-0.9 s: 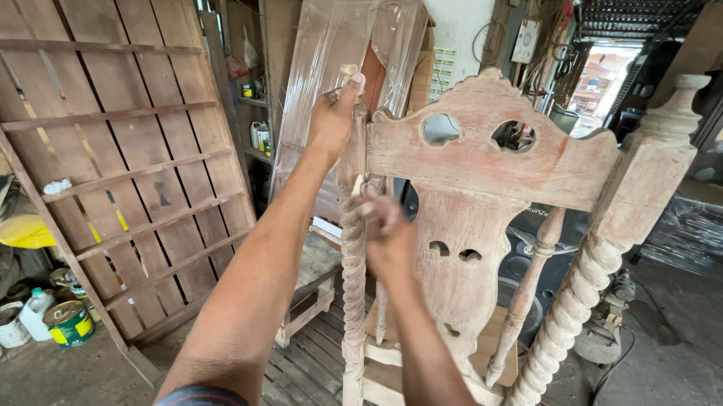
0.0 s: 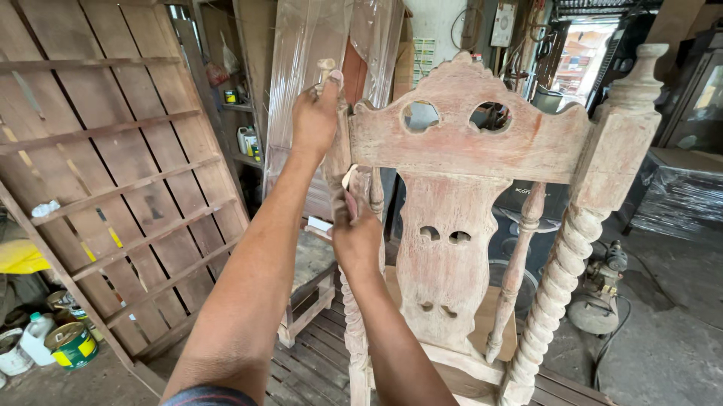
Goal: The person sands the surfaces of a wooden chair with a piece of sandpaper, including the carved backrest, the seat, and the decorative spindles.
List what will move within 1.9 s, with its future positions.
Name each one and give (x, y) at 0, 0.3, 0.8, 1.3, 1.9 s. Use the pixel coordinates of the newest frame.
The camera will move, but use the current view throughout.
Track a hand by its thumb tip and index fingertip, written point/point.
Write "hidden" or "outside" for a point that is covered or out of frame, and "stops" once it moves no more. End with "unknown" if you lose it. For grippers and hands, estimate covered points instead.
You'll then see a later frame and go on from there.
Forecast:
right hand: (345, 207)/(348, 190) (346, 188)/(347, 171) (345, 182)/(346, 179) (346, 187)/(347, 181) (341, 203)/(341, 177)

